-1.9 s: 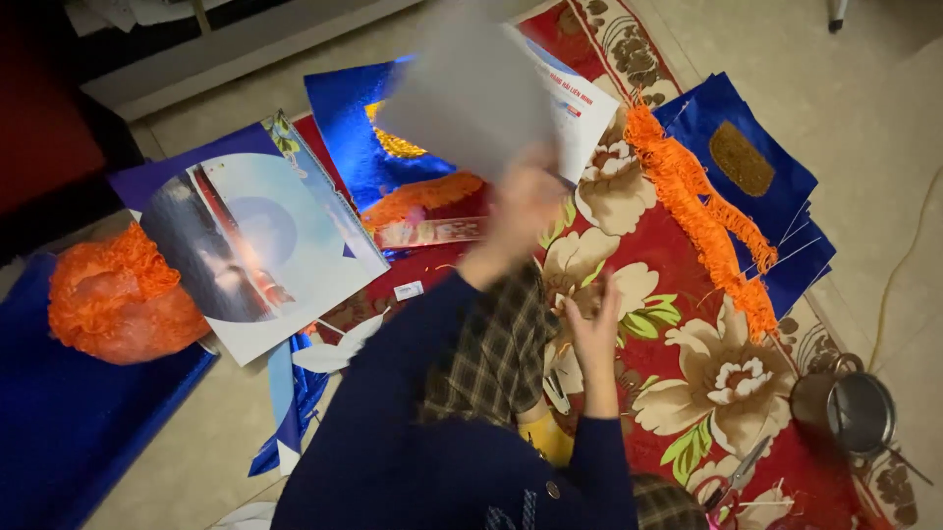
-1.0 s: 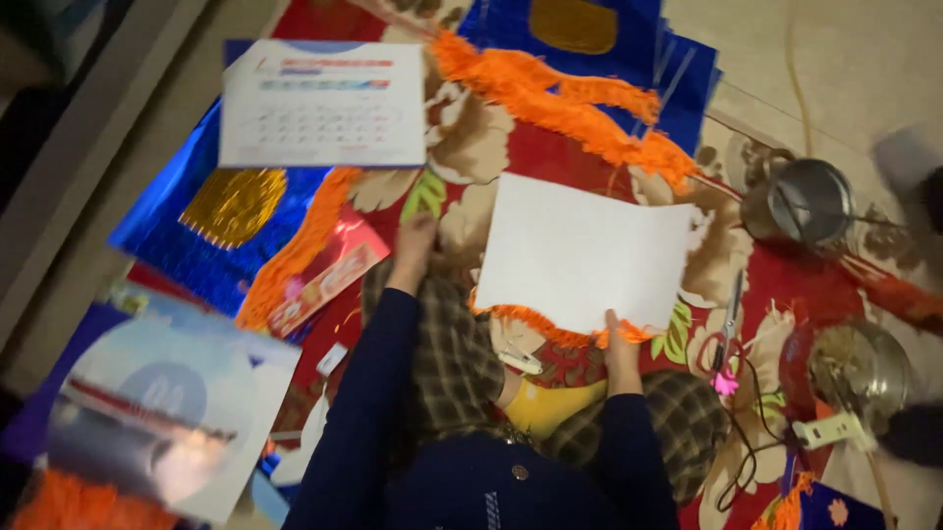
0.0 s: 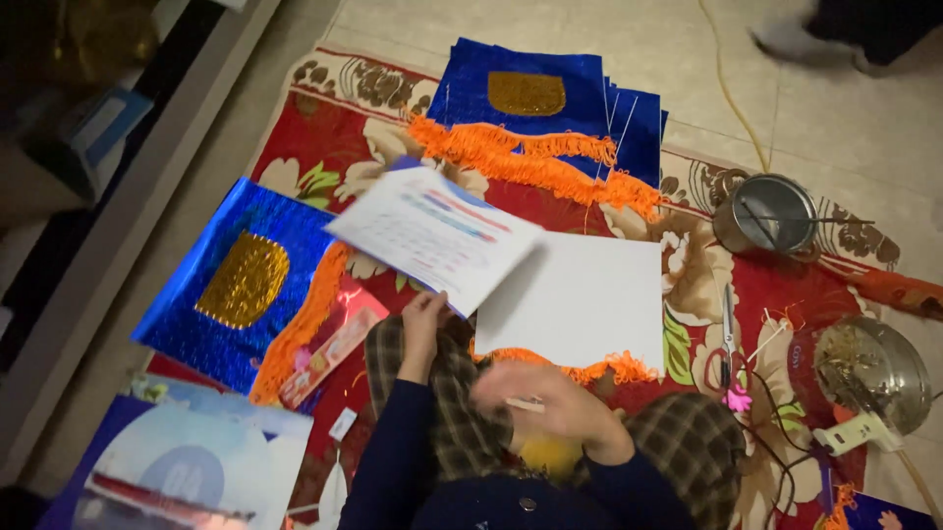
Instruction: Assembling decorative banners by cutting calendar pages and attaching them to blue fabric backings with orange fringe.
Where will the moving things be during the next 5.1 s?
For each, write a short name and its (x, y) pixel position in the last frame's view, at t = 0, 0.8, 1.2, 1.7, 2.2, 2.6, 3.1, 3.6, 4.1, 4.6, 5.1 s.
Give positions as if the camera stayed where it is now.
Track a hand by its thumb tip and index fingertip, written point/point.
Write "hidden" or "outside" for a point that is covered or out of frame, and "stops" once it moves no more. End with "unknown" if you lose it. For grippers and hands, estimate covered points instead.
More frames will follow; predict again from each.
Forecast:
blue foil banner with orange fringe and white back: (572, 302) (572, 302) (572, 302) (572, 302) (572, 302) (572, 302) (572, 302) (643, 295) (635, 289) (638, 292) (649, 274)
white calendar page with date grid: (435, 238) (476, 300) (473, 302) (466, 301) (464, 282) (537, 283) (595, 288) (596, 281) (593, 277) (593, 279) (600, 270)
left hand: (439, 294)/(442, 300) (450, 325)/(449, 320) (449, 327)/(448, 324) (420, 299)/(432, 308) (408, 278)/(429, 284) (437, 309)/(417, 306) (477, 344)/(468, 339) (463, 349)/(458, 340) (462, 353)/(459, 343) (464, 354)/(458, 345) (468, 342)/(463, 333)
right hand: (514, 406)/(485, 397) (459, 375)/(456, 345) (472, 357)/(468, 354) (474, 342)/(480, 352) (480, 357)/(490, 356) (627, 365)/(612, 352) (651, 366)/(648, 360) (639, 366)/(645, 353) (639, 367)/(646, 351) (636, 367)/(644, 351) (641, 359)/(649, 346)

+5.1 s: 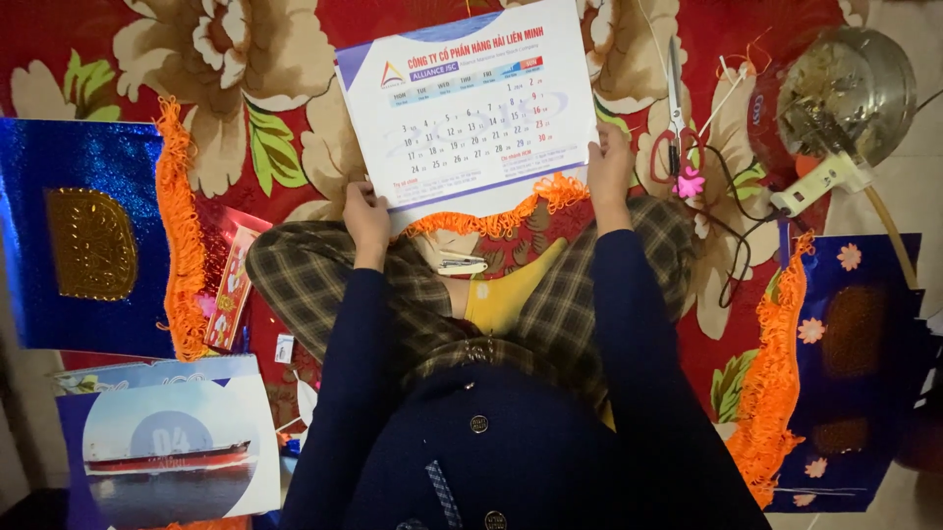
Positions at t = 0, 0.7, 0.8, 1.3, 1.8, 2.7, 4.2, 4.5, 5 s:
blue foil banner with orange fringe and white back: (483, 203) (488, 242) (484, 238) (448, 246) (457, 232) (451, 218) (401, 197) (423, 187) (379, 230)
white calendar page with date grid: (467, 106) (466, 115) (466, 114) (466, 116) (467, 115) (466, 113) (474, 119) stops
left hand: (378, 198)/(369, 189) (377, 199)/(369, 191) (378, 201)/(370, 191) (377, 206)/(369, 195) (379, 207)/(369, 194) (381, 202)/(371, 192) (377, 174)/(366, 162) (374, 170)/(369, 164) (374, 167)/(369, 170)

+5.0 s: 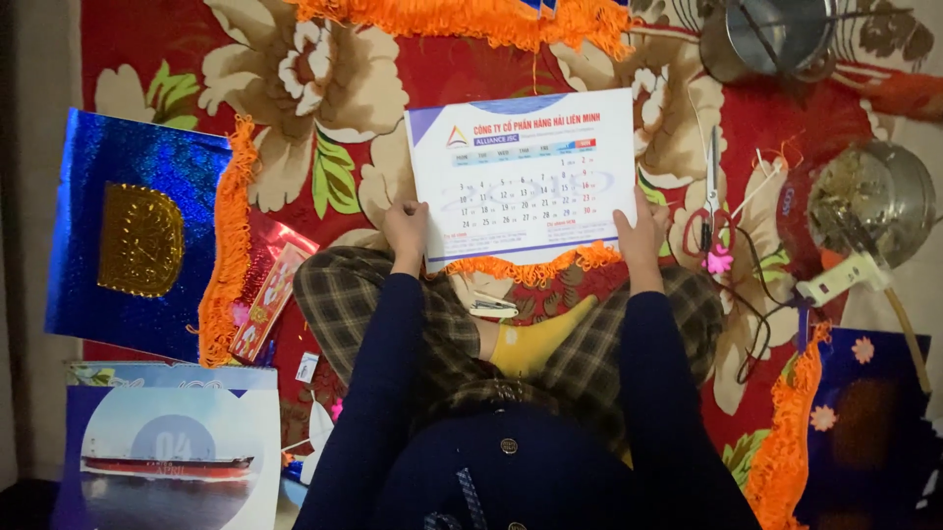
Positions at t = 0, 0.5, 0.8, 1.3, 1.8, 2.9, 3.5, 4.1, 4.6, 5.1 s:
blue foil banner with orange fringe and white back: (528, 261) (528, 257) (528, 258) (527, 263) (579, 197) (551, 168) stops
white calendar page with date grid: (523, 177) (523, 176) (521, 175) (516, 179) (514, 112) (469, 141) stops
small white stapler: (492, 308) (492, 308) (492, 308) (492, 308) (492, 308) (495, 288) (509, 298) (493, 292) stops
left hand: (425, 206)/(419, 209) (418, 207)/(418, 213) (428, 206)/(416, 202) (434, 217)/(422, 207) (465, 231)/(457, 219) (473, 241)/(461, 245) stops
right hand: (613, 210)/(636, 186) (612, 210)/(635, 185) (612, 208)/(635, 183) (605, 214)/(630, 203) (645, 80)/(662, 8) (478, 303)/(494, 269) (500, 287)/(507, 276) (495, 306)/(502, 282) (478, 278)/(490, 269) (494, 253)/(491, 262)

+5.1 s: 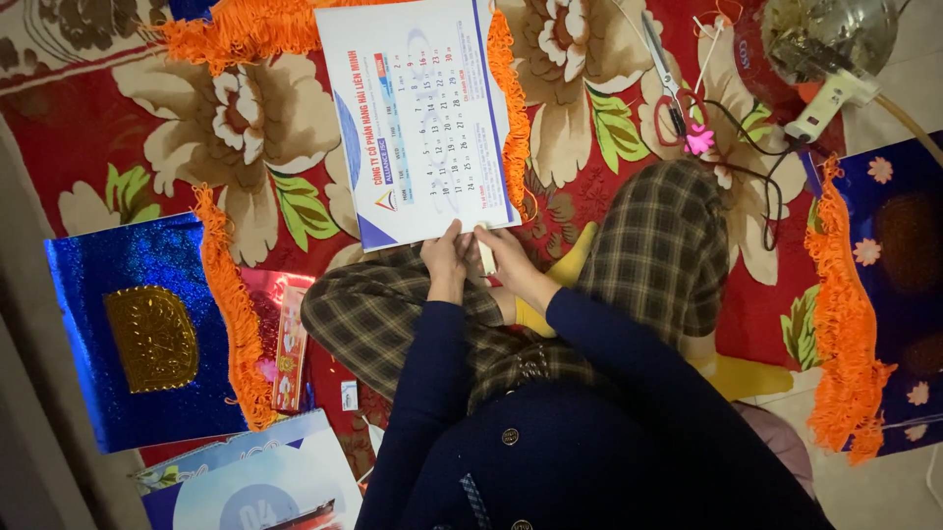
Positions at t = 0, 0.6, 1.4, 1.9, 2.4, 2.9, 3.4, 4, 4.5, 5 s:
blue foil banner with orange fringe and white back: (505, 118) (509, 115) (543, 96) (548, 112) (543, 103) (546, 96) (538, 52) (534, 25) (498, 33) (456, 92)
white calendar page with date grid: (414, 121) (415, 122) (459, 119) (457, 123) (458, 128) (463, 121) (463, 106) (460, 84) (444, 95) (317, 5)
small white stapler: (486, 255) (505, 248) (526, 233) (524, 233) (514, 241) (485, 262) (480, 257) (496, 253) (511, 250) (511, 250)
left hand: (454, 220)/(445, 227) (453, 220)/(444, 227) (456, 234)/(446, 233) (447, 232)/(439, 234) (453, 235)/(445, 235) (461, 232)/(454, 230) (464, 220)/(452, 224) (436, 202)/(408, 172) (431, 218)/(393, 169) (438, 212)/(437, 219)
right hand: (472, 224)/(475, 233) (498, 214)/(503, 224) (508, 201)/(512, 215) (507, 206)/(513, 213) (498, 212)/(502, 220) (461, 237)/(469, 245) (461, 232)/(468, 236) (496, 251)/(505, 224) (503, 157)/(478, 141) outside

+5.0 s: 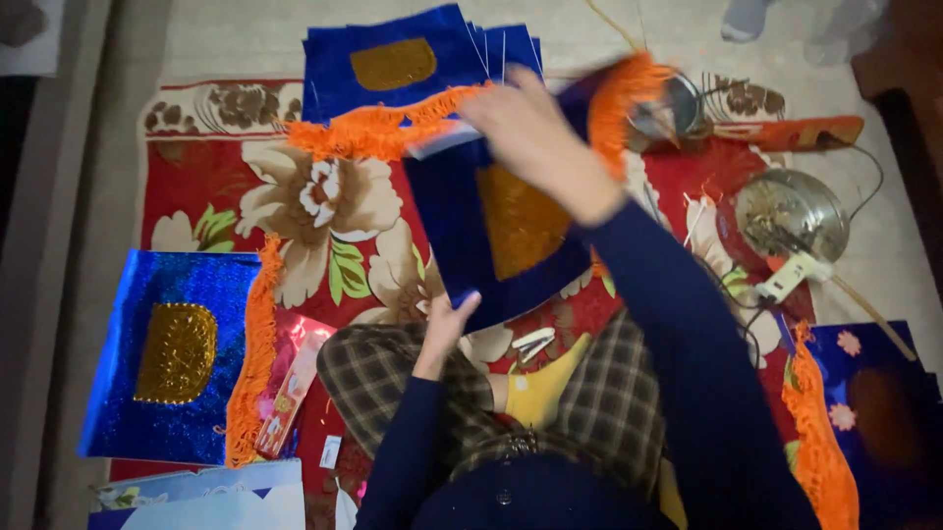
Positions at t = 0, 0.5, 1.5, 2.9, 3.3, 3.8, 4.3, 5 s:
blue foil banner with orange fringe and white back: (516, 206) (495, 245) (489, 239) (493, 237) stops
small white stapler: (533, 343) (533, 343) (533, 342) (562, 319) (580, 315) (574, 319) (538, 326) (497, 339)
left hand: (476, 296)/(473, 303) (463, 304)/(454, 303) (464, 311)/(456, 306) (466, 311)/(458, 305) (467, 310)/(459, 306) (469, 311)/(460, 306) (475, 311)/(467, 309) (480, 307)/(472, 304)
right hand: (484, 114)/(477, 118) (497, 272)/(494, 250) (525, 364)/(528, 343) (553, 298)/(552, 309) (567, 296)/(571, 306) (559, 298)/(563, 310) (522, 311)/(525, 330) (480, 327)/(486, 338)

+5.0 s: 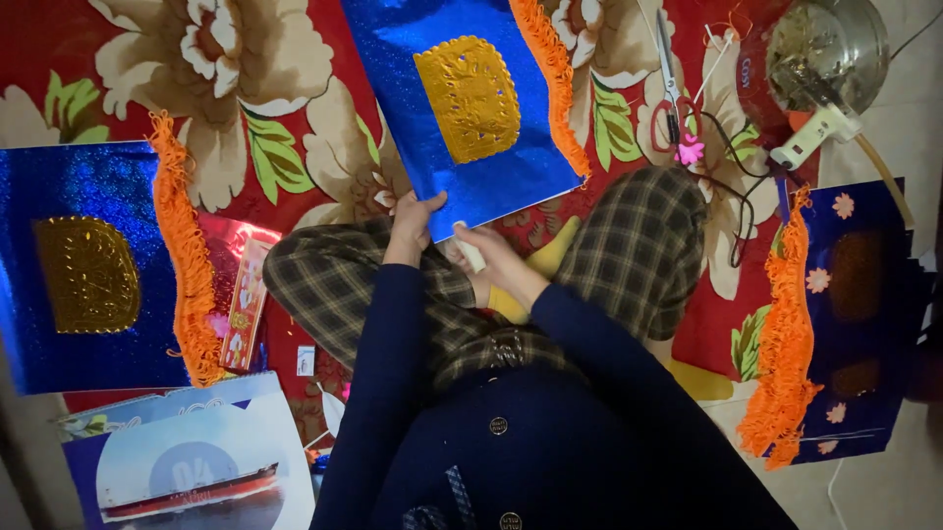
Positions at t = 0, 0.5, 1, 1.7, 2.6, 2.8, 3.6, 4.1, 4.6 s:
blue foil banner with orange fringe and white back: (467, 100) (468, 102) (436, 116) (350, 165) (397, 160) (400, 161) (409, 164) stops
small white stapler: (470, 253) (467, 260) (506, 272) (554, 294) stops
red-handled scissors: hidden hidden hidden (693, 103) (541, 200) (534, 195) (545, 199) (552, 198) (551, 191)
left hand: (448, 192)/(438, 187) (453, 189)/(439, 183) (410, 171)/(392, 163) (434, 247)/(415, 208) (449, 213)/(450, 212) (453, 211)/(453, 210) (460, 218)/(459, 216) stops
right hand: (449, 226)/(457, 236) (444, 227)/(452, 243) (483, 277)/(487, 266) (680, 124)/(697, 113) (529, 189)/(514, 198) (520, 181)/(507, 185) (534, 172)/(521, 193) (535, 171)/(528, 198) (533, 166)/(533, 193)

